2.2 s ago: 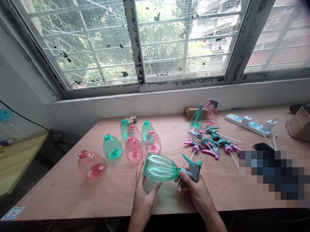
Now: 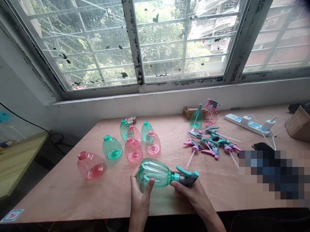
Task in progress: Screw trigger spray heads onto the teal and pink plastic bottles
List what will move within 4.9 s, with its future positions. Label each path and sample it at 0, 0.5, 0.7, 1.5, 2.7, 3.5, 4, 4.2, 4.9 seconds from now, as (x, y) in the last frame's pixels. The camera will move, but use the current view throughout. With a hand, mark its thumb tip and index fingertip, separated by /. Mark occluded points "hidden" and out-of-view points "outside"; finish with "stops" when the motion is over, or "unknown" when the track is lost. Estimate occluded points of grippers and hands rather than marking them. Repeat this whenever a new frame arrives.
teal plastic bottle: (155, 173) (162, 188) (166, 210) outside (157, 196) (184, 120) stops
teal and grey trigger spray head: (186, 177) (211, 191) outside hidden (153, 163) (186, 104) (182, 108) stops
pink and grey trigger spray head: (194, 146) (194, 146) (194, 146) (194, 146) (194, 146) (194, 146) (194, 146) (194, 146) (186, 165)
left hand: (153, 176)/(144, 166) (140, 195)/(144, 175) (137, 185)/(150, 174) (142, 192)/(155, 207) (145, 194)/(147, 180) (163, 197)/(164, 185) (161, 197)/(163, 184) (161, 196)/(163, 184) (137, 157)/(126, 154)
right hand: (173, 179)/(174, 171) (188, 182)/(184, 180) (203, 202)/(189, 199) outside (162, 198)/(167, 164) (182, 115)/(188, 111) (181, 119)/(186, 114) (180, 121)/(189, 115) (179, 169)/(179, 161)

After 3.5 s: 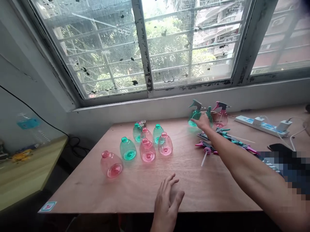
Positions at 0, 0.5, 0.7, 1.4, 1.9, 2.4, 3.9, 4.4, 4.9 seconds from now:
pink plastic bottle: (148, 151) (148, 151) (148, 151) (153, 149) (161, 152) (167, 164) (177, 170) (177, 168) (175, 166)
pink and grey trigger spray head: (205, 147) (205, 147) (205, 147) (200, 165) (204, 161) (216, 161) (207, 167) (210, 170) (207, 172)
left hand: (182, 191)/(181, 181) (181, 192)/(180, 181) (180, 190)/(180, 180) (153, 156)/(142, 153) (167, 156)/(152, 151) (169, 169)/(162, 157) (181, 176)/(162, 158) (180, 176)/(160, 157) (178, 172)/(162, 157)
right hand: (192, 116)/(198, 113) (191, 121)/(196, 116) (190, 123)/(199, 117) (194, 168)/(193, 161) (199, 165)/(197, 160) (209, 162)/(209, 157) (196, 169)/(194, 165) (195, 169)/(196, 170) (193, 172)/(193, 168)

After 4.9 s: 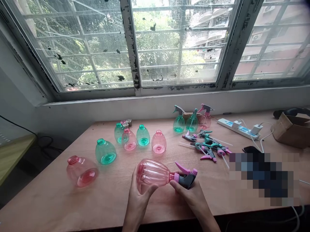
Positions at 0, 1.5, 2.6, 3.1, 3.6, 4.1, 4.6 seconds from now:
right hand: (171, 180)/(173, 174) (171, 181)/(171, 174) (172, 179)/(171, 171) (172, 179)/(172, 173) (172, 177)/(172, 172) (171, 178)/(171, 175) (171, 178)/(171, 181)

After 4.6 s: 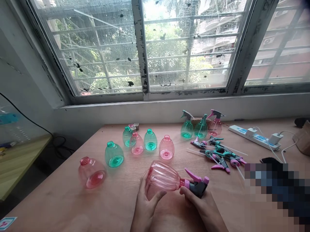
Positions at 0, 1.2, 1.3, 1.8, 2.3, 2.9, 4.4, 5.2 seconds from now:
pink and grey trigger spray head: (197, 186) (194, 189) (195, 187) (196, 187) (198, 188) (199, 187) stops
left hand: (164, 187)/(151, 168) (159, 184)/(150, 170) (160, 185)/(150, 170) (161, 186)/(151, 170) (163, 184)/(153, 172) (166, 188)/(155, 172) (168, 188)/(158, 171) (166, 187)/(155, 172)
right hand: (182, 186)/(181, 189) (180, 190)/(180, 183) (182, 188)/(181, 183) (182, 188)/(182, 183) (183, 191)/(181, 183) (185, 186)/(184, 187) (189, 186)/(188, 188) (187, 188)/(187, 184)

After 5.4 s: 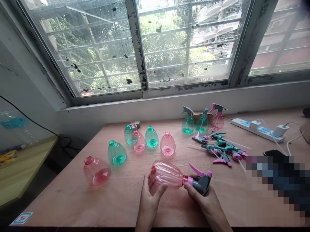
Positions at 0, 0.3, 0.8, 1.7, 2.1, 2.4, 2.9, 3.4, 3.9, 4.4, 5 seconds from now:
right hand: (186, 183)/(186, 180) (186, 183)/(187, 183) (186, 182)/(187, 188) (187, 181)/(188, 185) (187, 180)/(188, 182) (185, 183)/(186, 183) (185, 182)/(186, 181) (186, 181)/(186, 180) (184, 183)/(185, 181) (187, 181)/(187, 183) (189, 178)/(190, 185)

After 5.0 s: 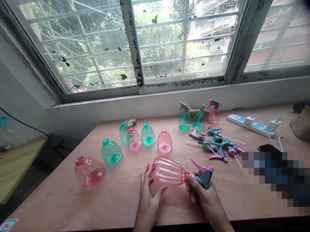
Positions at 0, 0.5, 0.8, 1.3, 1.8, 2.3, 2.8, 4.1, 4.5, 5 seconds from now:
pink plastic bottle: (169, 171) (167, 173) (167, 173) (165, 172) (165, 173) (163, 174) (157, 181) (184, 130) stops
pink and grey trigger spray head: (203, 176) (199, 177) (199, 177) (196, 181) (197, 180) (196, 182) (190, 193) (184, 115) stops
left hand: (165, 183)/(153, 166) (167, 184)/(151, 164) (162, 182)/(152, 165) (157, 178)/(150, 166) (161, 181)/(151, 166) (155, 178)/(150, 168) (141, 175)/(139, 166) (159, 182)/(153, 169) (139, 181)/(130, 171) (108, 173)/(82, 174)
right hand: (186, 175)/(187, 182) (183, 178)/(184, 183) (183, 178)/(184, 183) (182, 179)/(182, 176) (183, 179)/(182, 179) (180, 185)/(179, 184) (177, 197)/(172, 182) (181, 114)/(187, 118) (189, 118)/(196, 117) (215, 166)/(216, 156)

